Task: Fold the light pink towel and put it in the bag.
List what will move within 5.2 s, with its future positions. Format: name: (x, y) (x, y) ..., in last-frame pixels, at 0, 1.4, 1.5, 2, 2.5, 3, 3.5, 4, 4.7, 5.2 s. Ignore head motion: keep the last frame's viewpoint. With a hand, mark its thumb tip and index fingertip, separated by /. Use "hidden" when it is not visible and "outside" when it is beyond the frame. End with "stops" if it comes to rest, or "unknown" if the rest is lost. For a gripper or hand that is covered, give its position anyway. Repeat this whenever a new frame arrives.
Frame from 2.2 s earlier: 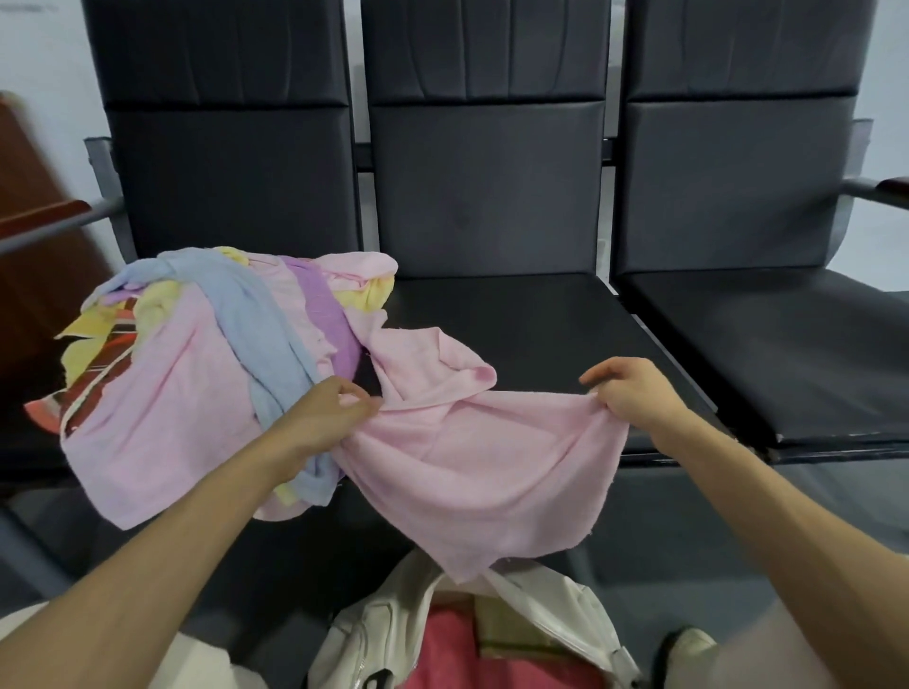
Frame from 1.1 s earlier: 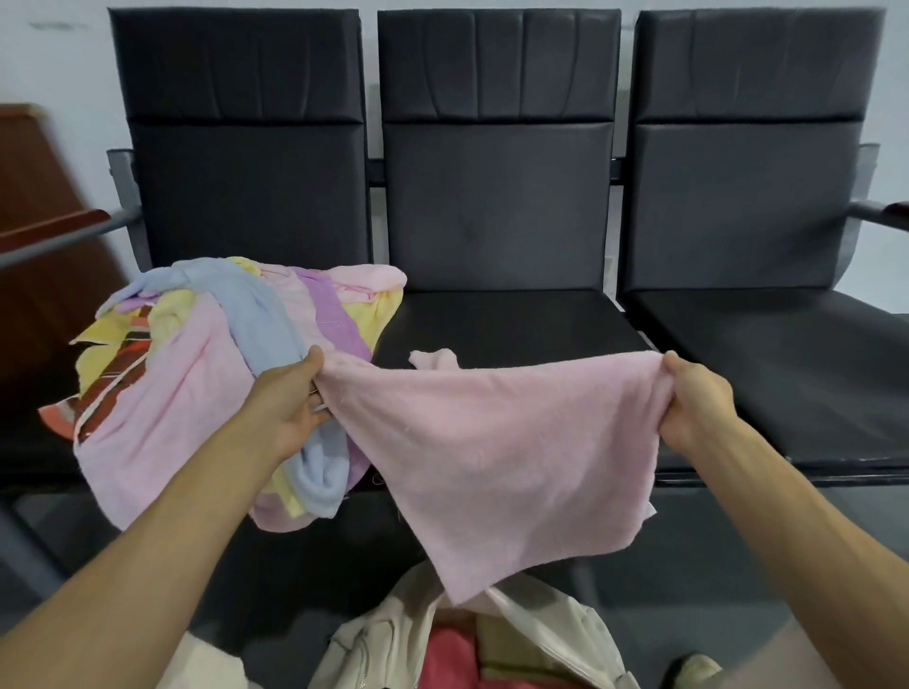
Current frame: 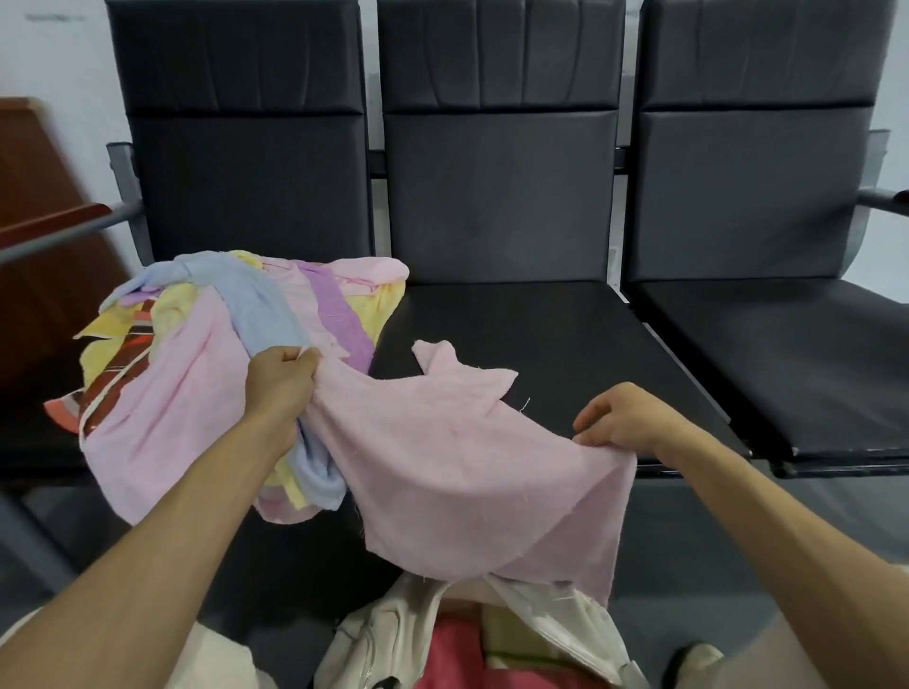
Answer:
light pink towel: (469, 476) (483, 452) (484, 451) (471, 457) (469, 453) (469, 448) (489, 478) (479, 414) (498, 422) (495, 438)
left hand: (310, 348)/(313, 358) (342, 372)/(350, 367) (341, 367)/(341, 367) (332, 339)/(331, 342) (321, 345)/(323, 332) (317, 332)/(317, 333) (377, 345)/(386, 350) (326, 318)/(323, 331) (342, 314)/(336, 329) (409, 367)/(407, 373)
right hand: (575, 438)/(572, 433) (636, 349)/(621, 329) (637, 347)/(622, 326) (604, 363)/(612, 332) (615, 367)/(602, 340) (616, 342)/(597, 352) (608, 324)/(597, 329) (642, 315)/(630, 316) (671, 304)/(654, 315) (615, 362)/(610, 376)

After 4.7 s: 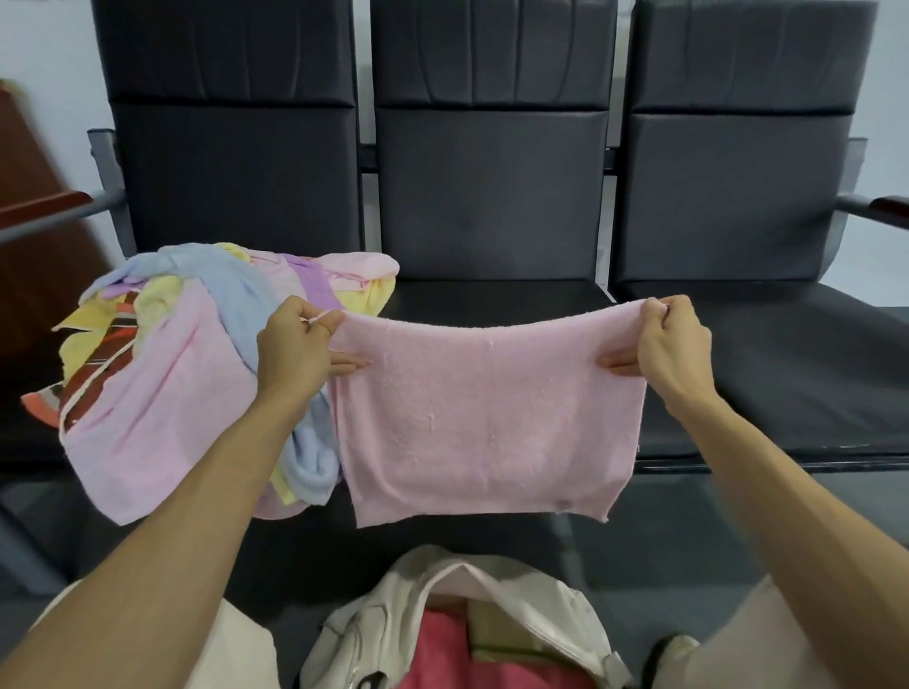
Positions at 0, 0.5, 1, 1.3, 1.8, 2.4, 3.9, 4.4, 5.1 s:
light pink towel: (489, 416) (486, 432) (489, 417) (485, 390) (485, 396) (484, 397) (536, 398) (532, 409) (480, 448)
left hand: (333, 308)/(327, 323) (400, 362)/(398, 368) (412, 401)/(416, 391) (416, 374)/(413, 374) (369, 406)/(372, 406) (385, 394)/(356, 385) (576, 343)/(574, 371) (517, 391)/(539, 397) (435, 424)/(444, 454)
right hand: (658, 302)/(642, 313) (603, 359)/(597, 373) (568, 419)/(568, 402) (573, 370)/(565, 376) (612, 384)/(610, 397) (601, 393)/(616, 381) (591, 378)/(576, 387) (568, 358)/(561, 388) (513, 382)/(498, 395)

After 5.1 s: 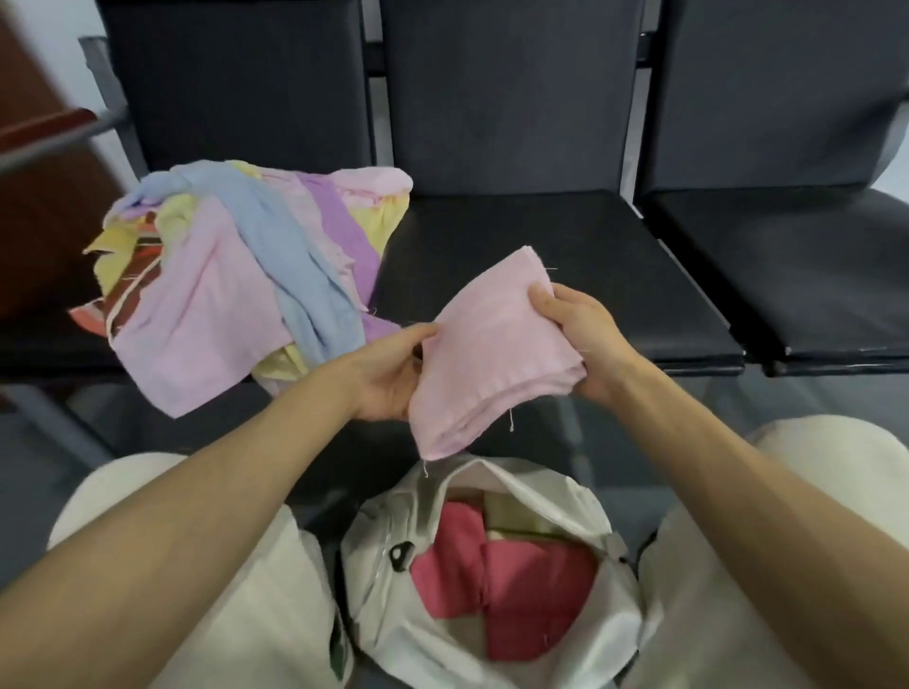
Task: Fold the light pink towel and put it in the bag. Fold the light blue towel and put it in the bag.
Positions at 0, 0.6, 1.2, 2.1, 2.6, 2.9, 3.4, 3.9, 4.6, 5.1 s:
light pink towel: (494, 352) (526, 587) (454, 605) (452, 583) stops
light blue towel: (277, 249) (277, 249) (277, 249) (277, 249) (277, 249) (277, 249) (293, 260) (415, 251) (467, 300) (440, 294)
left hand: (451, 333)/(460, 363) (484, 577)/(486, 557) (418, 591)/(412, 568) (425, 542)/(442, 542) (341, 332)/(362, 330) (242, 306)/(259, 296) (262, 289)/(280, 277) (414, 290)/(417, 278) (458, 315)/(460, 292) (446, 303)/(459, 311)
right hand: (528, 288)/(512, 302) (547, 566)/(541, 526) (478, 624)/(495, 589) (484, 543)/(476, 550) (422, 339)/(406, 337) (334, 316)/(340, 301) (339, 279)/(352, 291) (563, 210)/(550, 227) (565, 314)/(568, 309) (489, 304)/(489, 298)

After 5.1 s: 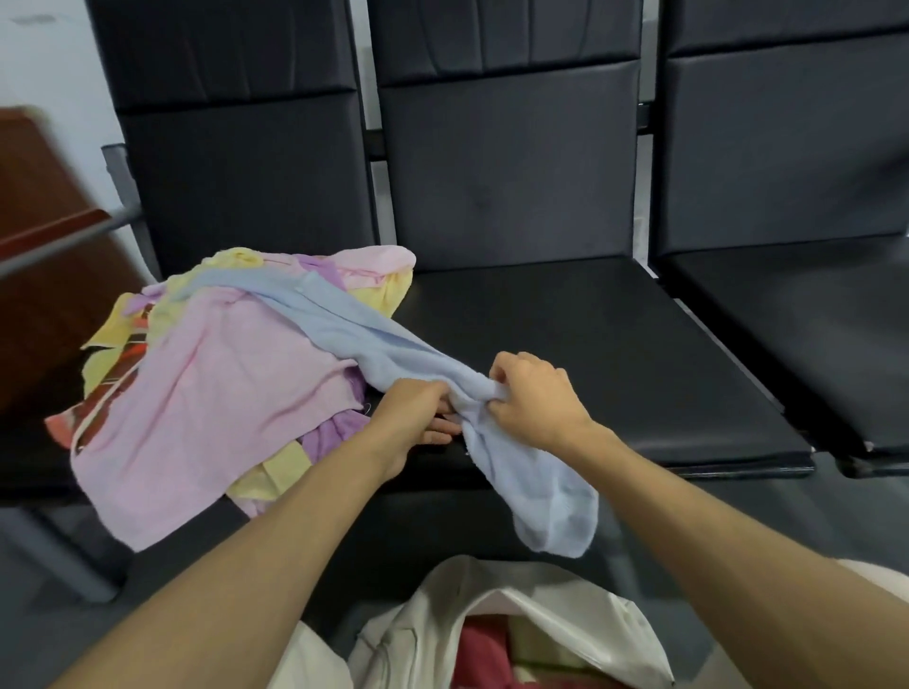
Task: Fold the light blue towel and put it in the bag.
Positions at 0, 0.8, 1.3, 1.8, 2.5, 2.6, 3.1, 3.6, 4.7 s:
light blue towel: (440, 381) (434, 413) (516, 428) (533, 438) (527, 441) (523, 447) (502, 465) (511, 467) (490, 462)
left hand: (446, 395)/(461, 402) (430, 408)/(435, 408) (447, 395)/(445, 401) (507, 435)/(494, 448) (404, 377)/(411, 385) (368, 372)/(380, 379) (335, 361)/(348, 361) (331, 363)/(351, 346) (319, 334)/(322, 334)
right hand: (496, 394)/(495, 387) (468, 405)/(473, 394) (647, 370)/(625, 376) (575, 407)/(575, 406) (659, 373)/(639, 372) (688, 364)/(674, 355) (641, 320)/(638, 330) (665, 345)/(650, 324) (643, 340)/(647, 323)

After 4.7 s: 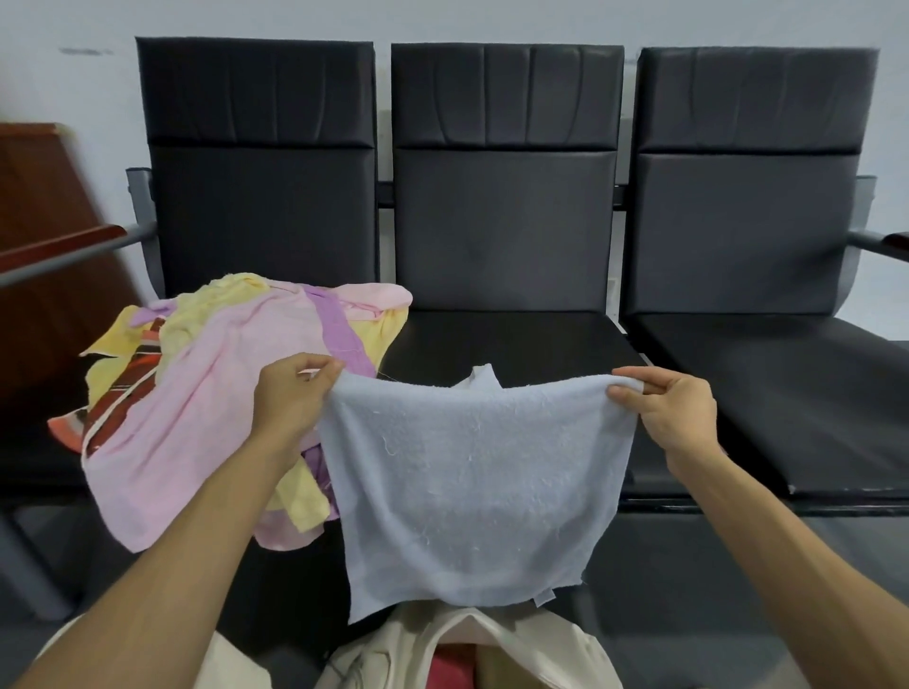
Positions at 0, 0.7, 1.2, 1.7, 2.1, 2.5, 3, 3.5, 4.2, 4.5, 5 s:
light blue towel: (476, 483) (483, 486) (504, 557) (489, 445) (486, 501) (493, 461) (493, 491) (494, 468) (498, 494) (497, 482) (488, 437)
left hand: (337, 359)/(338, 358) (359, 366)/(360, 384) (402, 383)/(413, 386) (347, 354)/(346, 364) (348, 344)/(350, 359) (357, 354)/(355, 351) (340, 356)/(334, 358) (341, 340)/(347, 363) (414, 418)/(408, 432) (418, 445)/(416, 448) (418, 396)/(423, 383)
right hand: (610, 385)/(614, 371) (612, 372)/(608, 380) (576, 374)/(581, 388) (638, 337)/(631, 335) (649, 330)/(646, 346) (645, 335)/(649, 351) (626, 358)/(631, 354) (639, 339)/(640, 364) (601, 438)/(590, 452) (574, 460)/(568, 451) (562, 402)/(555, 395)

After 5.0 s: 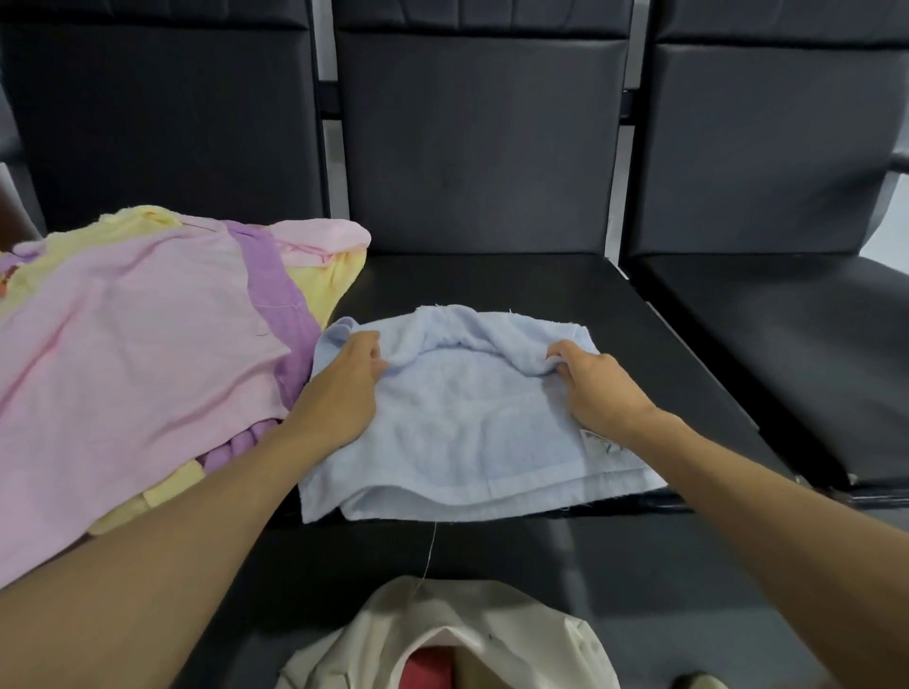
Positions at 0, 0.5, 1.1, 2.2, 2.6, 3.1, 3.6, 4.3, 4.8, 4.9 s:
light blue towel: (466, 416) (475, 432) (476, 399) (492, 398) (498, 398) (483, 412) (460, 407) stops
left hand: (373, 365)/(380, 348) (346, 410)/(337, 422) (316, 368)/(316, 376) (330, 458)/(310, 372) (310, 436)/(293, 402) (277, 468)/(274, 467) (317, 376)/(294, 392) (318, 353)/(312, 356) (307, 339)/(304, 354) (315, 335)/(315, 352)
right hand: (561, 370)/(551, 360) (609, 400)/(588, 416) (636, 347)/(609, 353) (381, 392)/(401, 408) (394, 382)/(394, 397) (431, 352)/(450, 385) (470, 336)/(453, 354) (462, 338)/(441, 335) (476, 326)/(460, 321) (475, 323)/(459, 320)

